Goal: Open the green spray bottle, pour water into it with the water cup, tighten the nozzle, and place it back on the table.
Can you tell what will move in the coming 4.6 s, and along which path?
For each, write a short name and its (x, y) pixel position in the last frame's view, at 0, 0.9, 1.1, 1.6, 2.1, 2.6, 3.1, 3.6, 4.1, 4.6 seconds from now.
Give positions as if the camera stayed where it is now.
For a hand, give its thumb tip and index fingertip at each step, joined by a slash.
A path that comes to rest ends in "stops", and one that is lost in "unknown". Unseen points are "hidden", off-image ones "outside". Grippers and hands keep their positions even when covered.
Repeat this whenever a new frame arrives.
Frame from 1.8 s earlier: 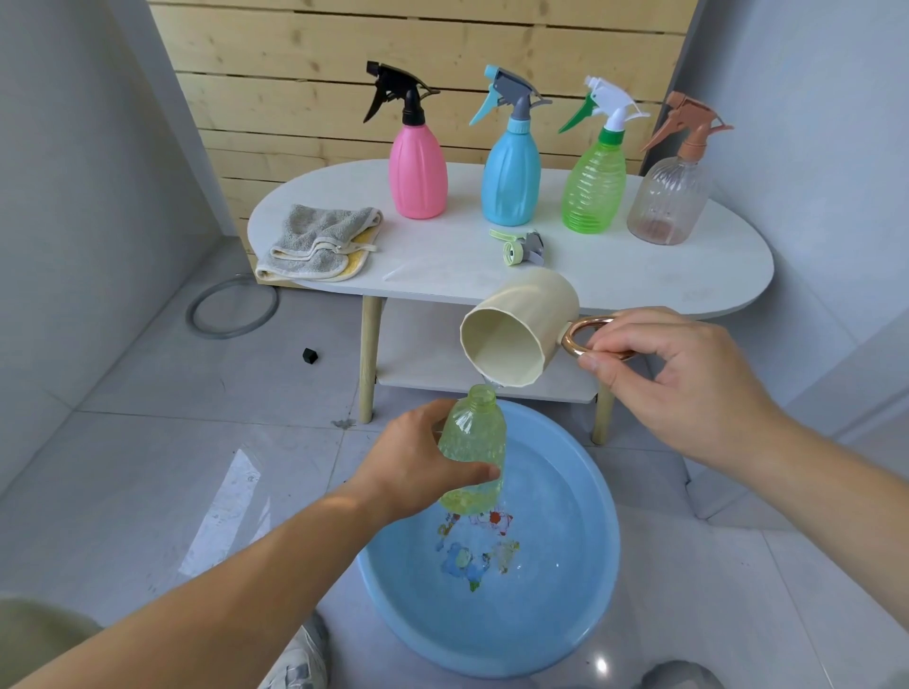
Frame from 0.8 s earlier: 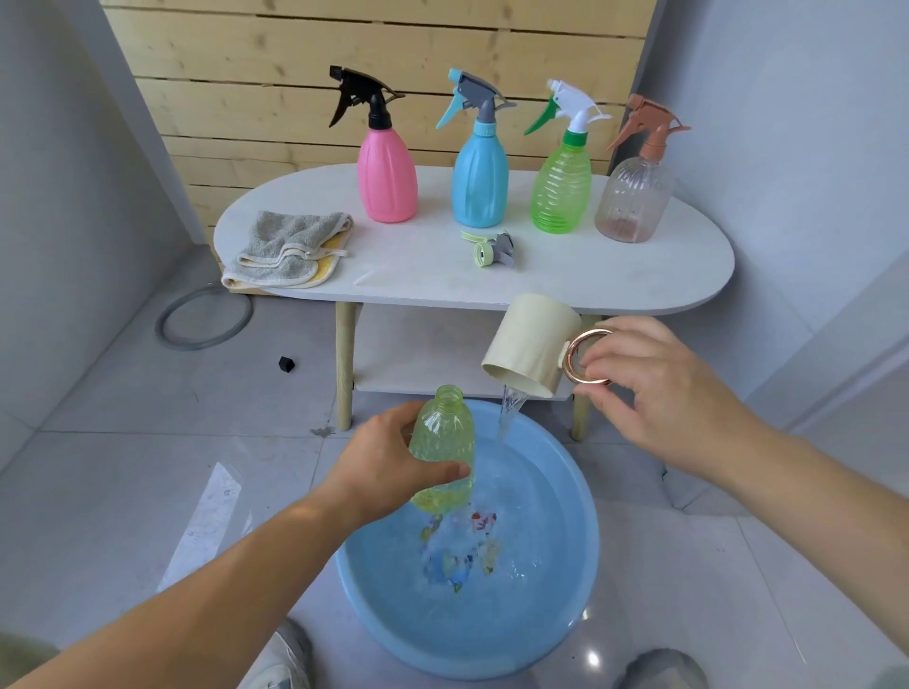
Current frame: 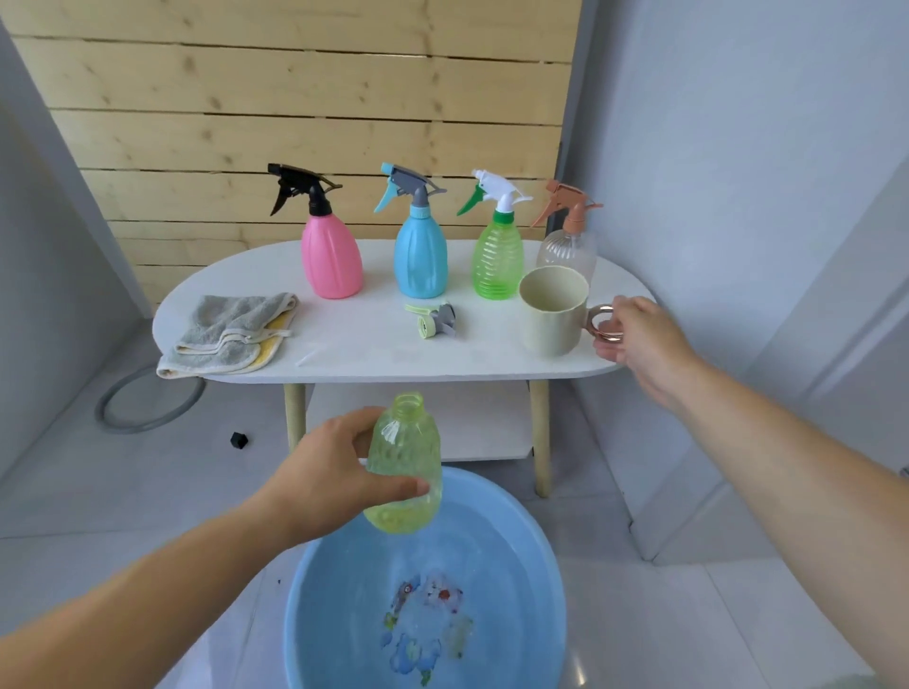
translucent yellow-green bottle: (403, 463) (432, 445) (431, 441) (400, 433) (378, 426) (354, 419) (361, 422) (386, 419) (391, 418) (393, 421)
grey and pale green spray head: (436, 320) (436, 320) (436, 320) (430, 317) (444, 322) (492, 197) (524, 206) (400, 269) (380, 291) (374, 297)
left hand: (420, 491)/(409, 436) (446, 470)/(440, 417) (445, 466)/(439, 411) (419, 454)/(406, 409) (397, 444)/(385, 398) (375, 436)/(359, 395) (388, 440)/(368, 393) (413, 433)/(397, 389) (417, 421)/(401, 375) (421, 416)/(408, 374)
right hand: (615, 299)/(606, 320) (615, 294)/(605, 308) (623, 259)/(615, 285) (413, 337)/(421, 312) (430, 331)/(441, 324) (472, 235)/(477, 201) (506, 252)/(505, 218) (396, 321)/(377, 297) (404, 325)/(358, 261) (399, 326)/(349, 266)

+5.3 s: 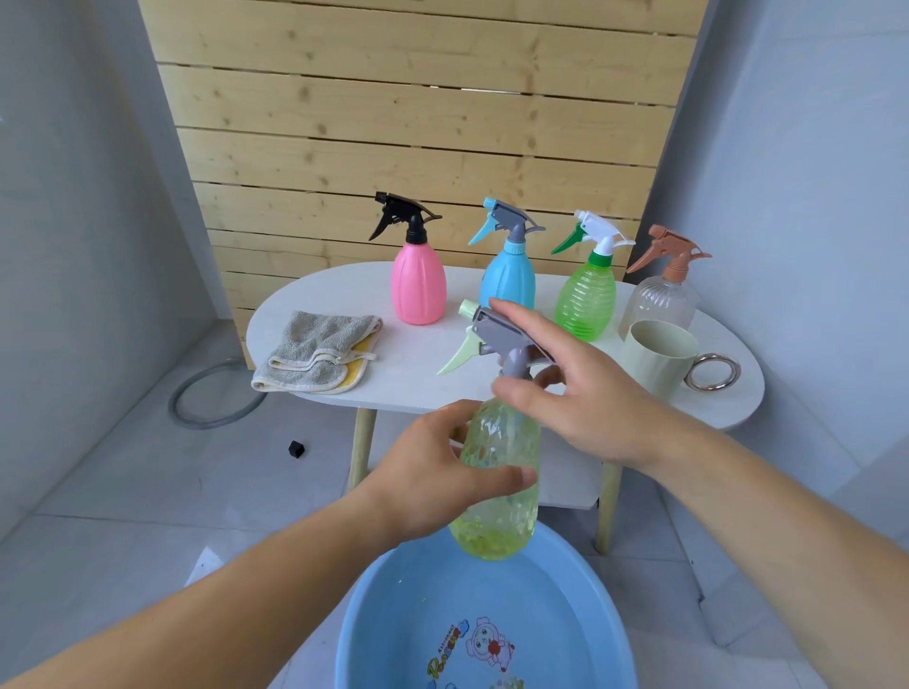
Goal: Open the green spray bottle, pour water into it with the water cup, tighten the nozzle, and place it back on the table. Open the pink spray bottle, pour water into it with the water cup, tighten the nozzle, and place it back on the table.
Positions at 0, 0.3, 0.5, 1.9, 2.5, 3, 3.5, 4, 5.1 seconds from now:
translucent yellow-green bottle: (498, 477) (497, 478) (492, 470) (501, 482) (473, 454) (467, 440) (331, 279) (316, 257) (328, 264)
grey and pale green spray head: (500, 338) (502, 341) (500, 338) (509, 351) (465, 322) (463, 307) (298, 157) (293, 173) (304, 182)
left hand: (529, 472)/(511, 423) (532, 470)/(506, 418) (529, 468)/(504, 412) (537, 472)/(508, 421) (499, 452)/(483, 401) (500, 435)/(475, 386) (352, 263)/(332, 234) (330, 248)/(318, 218) (419, 303)/(403, 267)
right hand: (489, 381)/(484, 298) (490, 391)/(482, 305) (499, 381)/(484, 300) (507, 393)/(494, 327) (480, 372)/(470, 348) (475, 354)/(465, 335) (372, 239)/(340, 248) (334, 226)/(329, 232) (400, 238)/(403, 234)

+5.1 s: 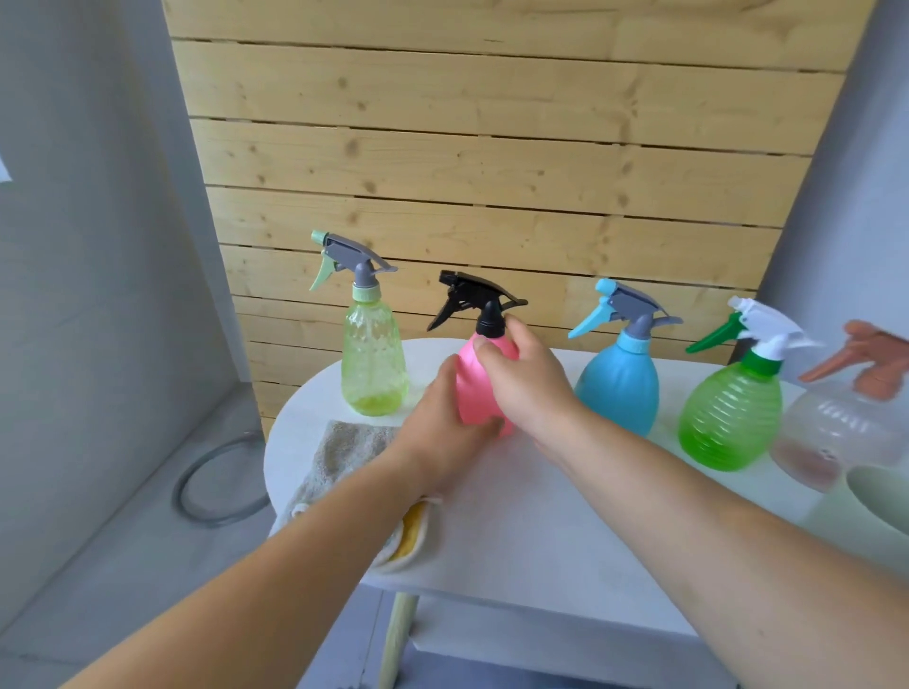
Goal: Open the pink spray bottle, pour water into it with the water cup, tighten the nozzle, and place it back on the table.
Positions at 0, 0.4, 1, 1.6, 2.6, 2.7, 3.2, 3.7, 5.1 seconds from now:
pink bottle: (481, 384) (559, 446) outside outside outside outside outside outside outside
black spray head: (476, 298) (582, 308) outside outside (887, 573) (872, 571) (857, 566) (808, 538) (676, 527)
left hand: (502, 419)/(476, 365) (621, 535)/(543, 363) unknown
right hand: (483, 334)/(483, 326) (586, 370)/(584, 359) outside outside outside/(845, 611) outside/(835, 615) outside/(847, 623) (852, 632)/(832, 597) (768, 522)/(772, 532)

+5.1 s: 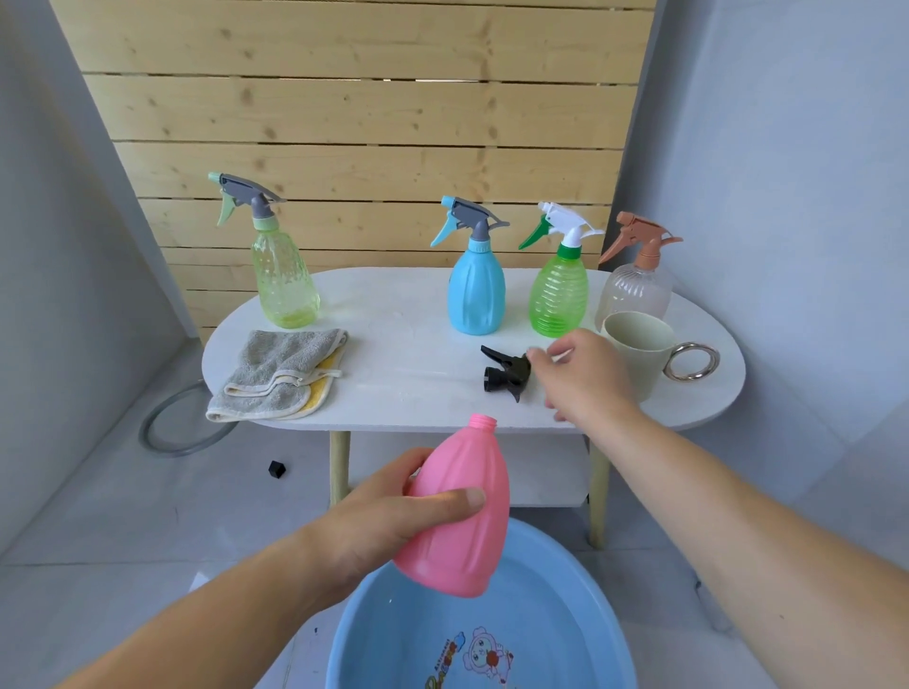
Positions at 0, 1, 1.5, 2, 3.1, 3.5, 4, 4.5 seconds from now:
cream cup with gold ring handle: (638, 352) (633, 368) (518, 597) (497, 634) (470, 607) (468, 618) (468, 583) (481, 562)
pink bottle: (459, 507) (543, 530) (459, 648) outside outside outside outside (447, 653)
left hand: (481, 504)/(465, 462) (570, 543)/(547, 470) (481, 665)/(461, 587) outside/(440, 652) outside/(439, 664) outside/(434, 666) outside/(430, 642) outside/(438, 593)
right hand: (535, 345)/(546, 354) (682, 378)/(682, 403) (563, 593)/(562, 607) (523, 630)/(548, 654) (505, 627)/(525, 637) (498, 617)/(519, 633) (515, 574)/(519, 599) (546, 540)/(549, 575)

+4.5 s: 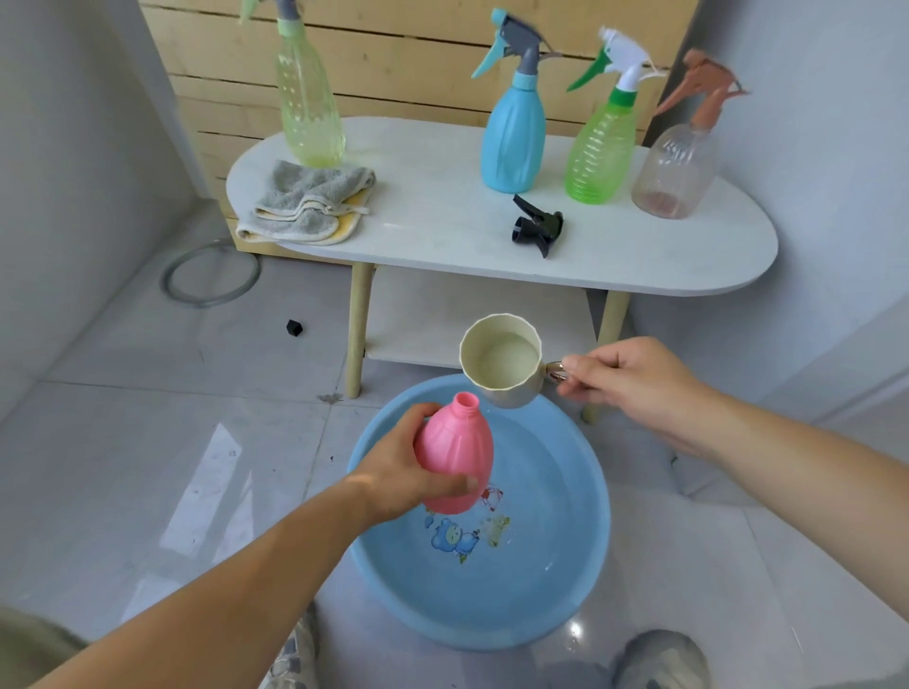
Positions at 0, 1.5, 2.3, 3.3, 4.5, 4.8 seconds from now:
cream cup with gold ring handle: (503, 359) (510, 351) (512, 339) (510, 329) (503, 319) (498, 318)
right hand: (560, 360)/(559, 390) (569, 349)/(571, 377) (567, 340)/(565, 359) (566, 341)/(562, 348) (561, 346)/(571, 355) (560, 345)/(566, 353)

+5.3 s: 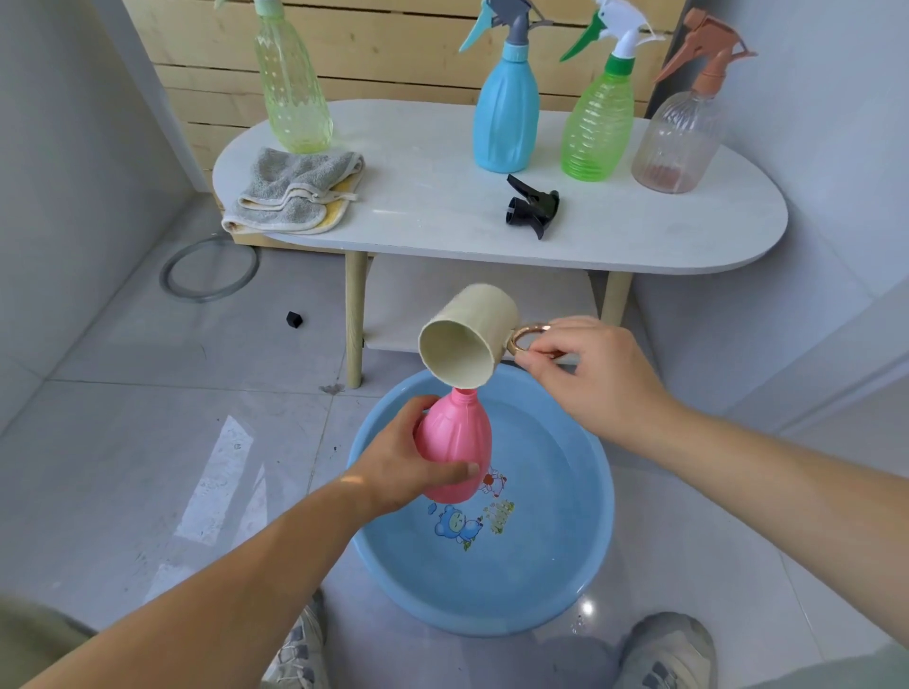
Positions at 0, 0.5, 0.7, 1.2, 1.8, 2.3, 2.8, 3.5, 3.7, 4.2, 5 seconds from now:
cream cup with gold ring handle: (467, 335) (481, 407) (476, 415) (468, 419) (469, 427) (475, 385) (492, 346) (501, 338) (498, 337) (495, 332) (498, 321)
pink bottle: (453, 445) (440, 473) (440, 478) (442, 475) (439, 472) (436, 465) (448, 437) stops
left hand: (475, 472)/(451, 405) (457, 504)/(441, 442) (455, 509)/(441, 450) (458, 503)/(443, 446) (455, 500)/(440, 442) (451, 496)/(436, 431) (471, 470)/(448, 394) (477, 466)/(452, 388) stops
right hand: (521, 351)/(527, 368) (504, 412)/(514, 427) (501, 426)/(519, 440) (498, 439)/(509, 450) (495, 431)/(513, 449) (521, 386)/(523, 406) (556, 350)/(556, 379) (566, 336)/(568, 370) (562, 336)/(565, 369) (553, 331)/(557, 360) (556, 324)/(553, 340)

